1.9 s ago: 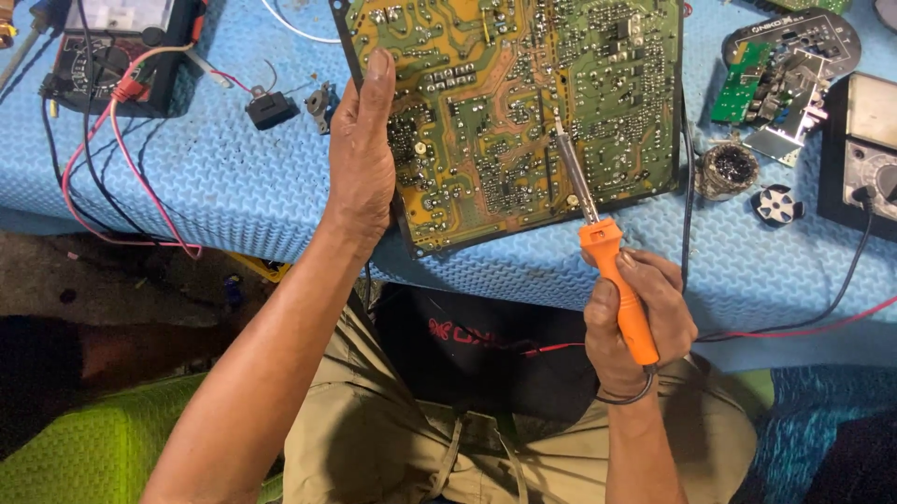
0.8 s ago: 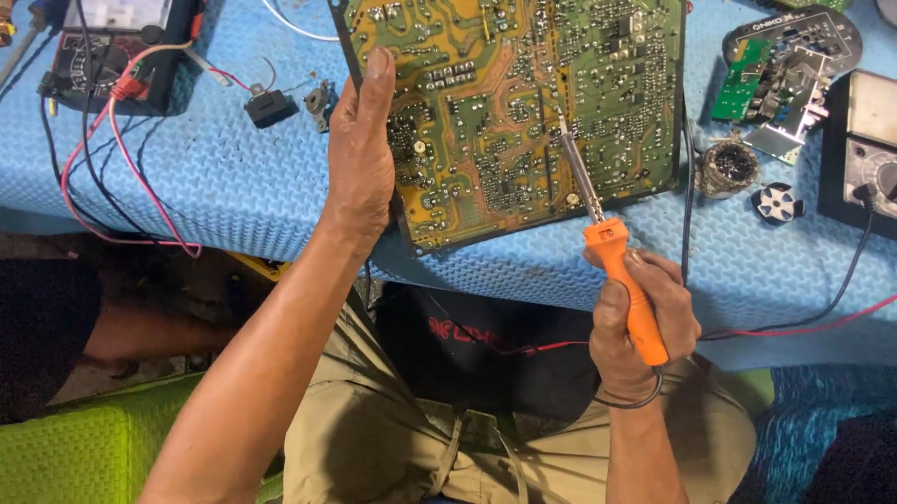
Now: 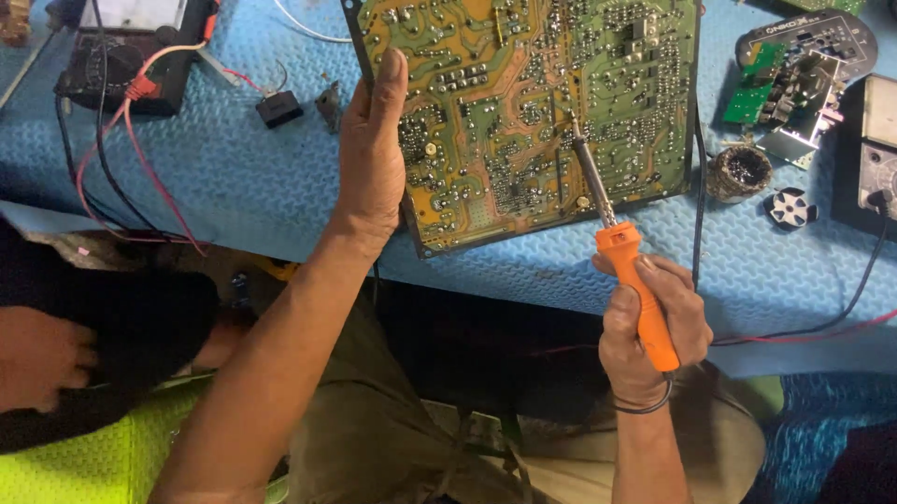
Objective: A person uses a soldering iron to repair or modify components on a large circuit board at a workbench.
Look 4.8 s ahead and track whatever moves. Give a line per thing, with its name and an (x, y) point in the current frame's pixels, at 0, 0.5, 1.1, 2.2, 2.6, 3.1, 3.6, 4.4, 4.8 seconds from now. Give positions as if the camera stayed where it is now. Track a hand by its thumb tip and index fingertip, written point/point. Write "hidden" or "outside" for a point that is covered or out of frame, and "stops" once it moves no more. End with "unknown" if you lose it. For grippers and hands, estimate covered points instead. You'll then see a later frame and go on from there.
orange-handled soldering iron: (619, 248) (626, 250) (625, 255) (624, 257) (625, 257) (802, 290) (800, 293) (865, 266) (888, 238)
large green and yellow circuit board: (533, 99) (536, 98) (537, 100) (541, 101) (541, 97) (528, 100) (520, 103) (516, 94) (535, 84)
left hand: (393, 87)/(389, 50) (392, 81)/(390, 47) (394, 82)/(394, 46) (391, 77)/(399, 46) (394, 79)/(393, 46) (390, 84)/(382, 53) (386, 73)/(375, 54) (374, 71)/(368, 53) (395, 80)/(382, 49)
right hand: (626, 291)/(643, 275) (630, 297)/(647, 275) (629, 301)/(648, 280) (626, 303)/(645, 282) (628, 306)/(649, 283) (802, 338)/(784, 302) (813, 338)/(804, 302) outside outside

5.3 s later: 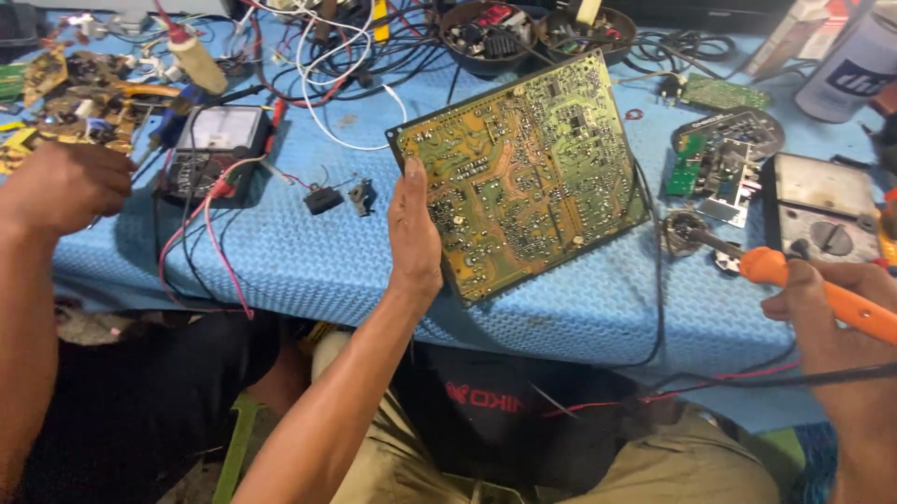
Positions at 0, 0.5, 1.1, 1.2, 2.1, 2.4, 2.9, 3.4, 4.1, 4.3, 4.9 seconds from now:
orange-handled soldering iron: (768, 267) (777, 282) (568, 351) (556, 348) (541, 344) stops
left hand: (419, 177)/(409, 160) (423, 177)/(418, 165) (424, 189)/(407, 172) (422, 190)/(402, 176) (422, 193)/(404, 172) stops
right hand: (798, 264)/(788, 287) (804, 298)/(793, 285) (588, 389)/(595, 367) (573, 386)/(578, 361) (559, 384)/(562, 359) (562, 387)/(566, 359) (565, 388)/(569, 362) (567, 393)/(570, 361) (566, 382)/(568, 358) (567, 384)/(568, 359) (567, 391)/(570, 363)

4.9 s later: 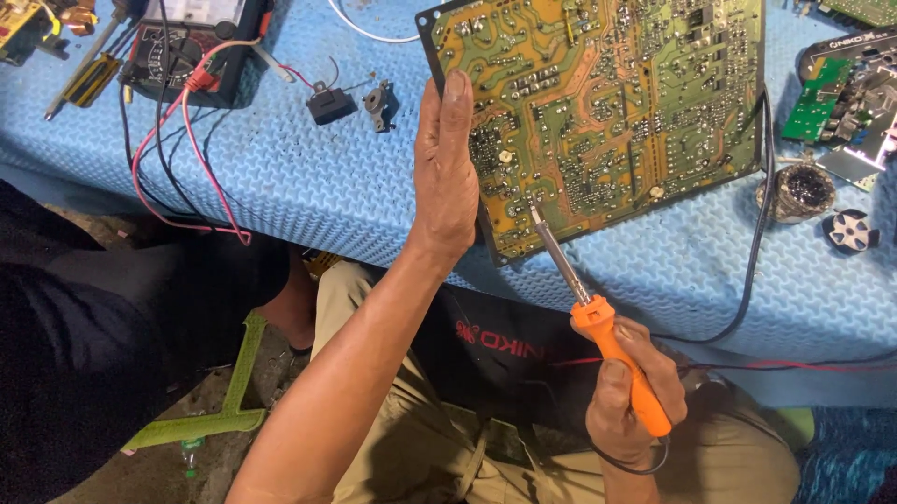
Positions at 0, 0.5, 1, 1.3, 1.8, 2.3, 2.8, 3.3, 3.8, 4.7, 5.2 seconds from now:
orange-handled soldering iron: (594, 319) (598, 314) (603, 316) (603, 316) (607, 319) (607, 318) (614, 316) (612, 313) (624, 313) (880, 324) (859, 320)
right hand: (615, 374)/(621, 339) (623, 364)/(624, 329) (627, 363)/(627, 332) (628, 366)/(627, 333) (632, 366)/(631, 336) (633, 362)/(632, 334) (642, 361)/(641, 330) (640, 351)/(635, 321) (664, 349)/(648, 319) (895, 375)/outside (878, 365)/(889, 344)

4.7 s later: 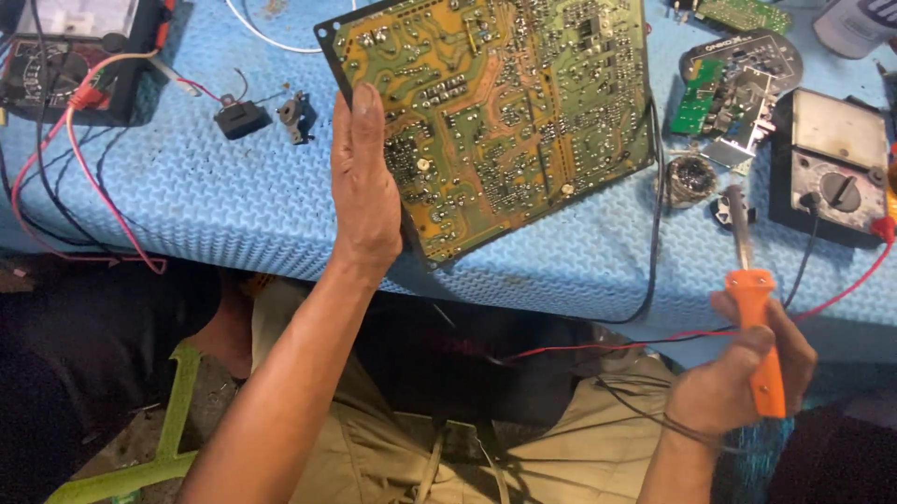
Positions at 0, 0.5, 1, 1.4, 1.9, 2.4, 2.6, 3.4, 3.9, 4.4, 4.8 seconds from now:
orange-handled soldering iron: (751, 291) (738, 290) (752, 293) (705, 313) (536, 330) (501, 322) (499, 323) (500, 322) (503, 324) (505, 325) (513, 326)
left hand: (369, 117)/(335, 91) (369, 120)/(335, 91) (370, 118)/(336, 89) (375, 119)/(342, 92) (377, 119)/(353, 85) stops
right hand: (765, 334)/(767, 315) (755, 327)/(762, 308) (760, 322)/(764, 305) (718, 358)/(712, 330) (549, 381)/(563, 348) (510, 370)/(520, 340) (510, 370)/(516, 342) (512, 374)/(519, 340) (514, 372)/(523, 339) (518, 372)/(525, 342) (527, 375)/(535, 342)

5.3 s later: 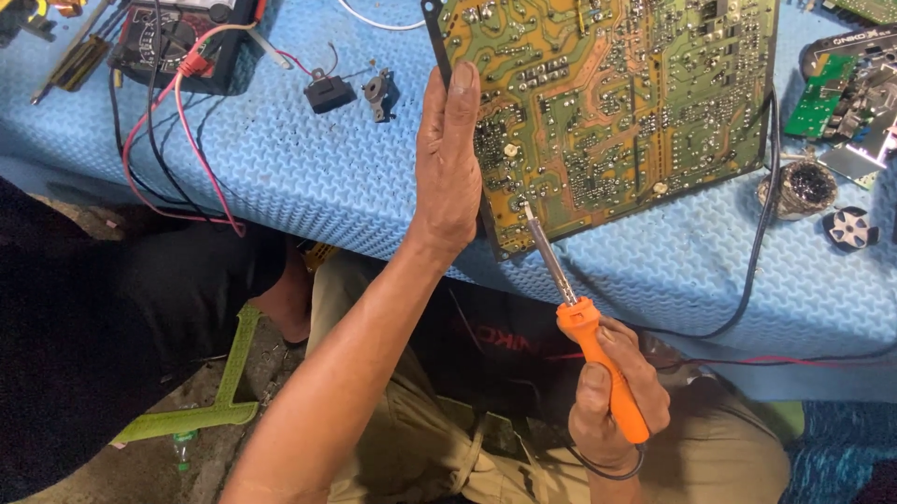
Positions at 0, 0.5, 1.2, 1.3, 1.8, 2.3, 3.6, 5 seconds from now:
orange-handled soldering iron: (580, 321) (581, 322) (601, 333) (631, 343) (859, 341) (886, 346) outside outside
large green and yellow circuit board: (607, 98) (607, 97) (608, 96) (611, 98) (591, 98) (583, 101) (557, 94) (562, 79)
left hand: (466, 106)/(434, 65) (465, 107)/(431, 67) (466, 106)/(433, 67) (468, 102)/(434, 69) (463, 98)/(421, 68) (462, 95)/(409, 72) (435, 99)/(397, 73) (440, 103)/(396, 88)
right hand: (594, 376)/(603, 343) (595, 378)/(603, 343) (616, 386)/(628, 355) (648, 397)/(662, 367) (856, 383)/(878, 366) (870, 384)/(895, 367) outside (851, 256)/outside

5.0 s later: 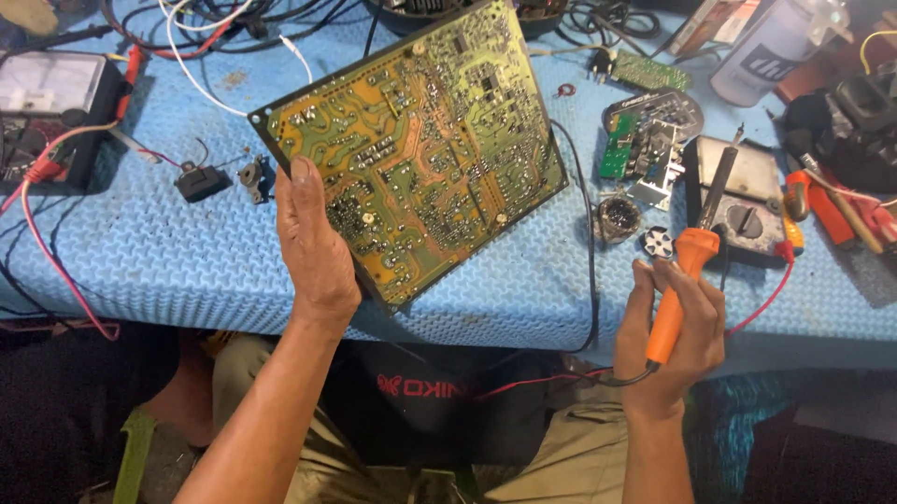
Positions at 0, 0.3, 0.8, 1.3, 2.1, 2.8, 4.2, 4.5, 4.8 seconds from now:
orange-handled soldering iron: (694, 252) (635, 243) (642, 202) (621, 186) (638, 182) (630, 184) (624, 198) (620, 200) (663, 198)
left hand: (308, 185)/(273, 170) (311, 185)/(277, 170) (318, 185)/(298, 153) (317, 185)/(299, 153) (312, 185)/(292, 155) (311, 184)/(288, 155) stops
right hand: (639, 269)/(666, 273) (584, 276)/(620, 265) (583, 244)/(621, 218) (580, 242)/(607, 199) (586, 234)/(614, 197) (595, 231)/(612, 202) (620, 249)/(613, 216) (616, 244)/(609, 217) (634, 241)/(641, 224)

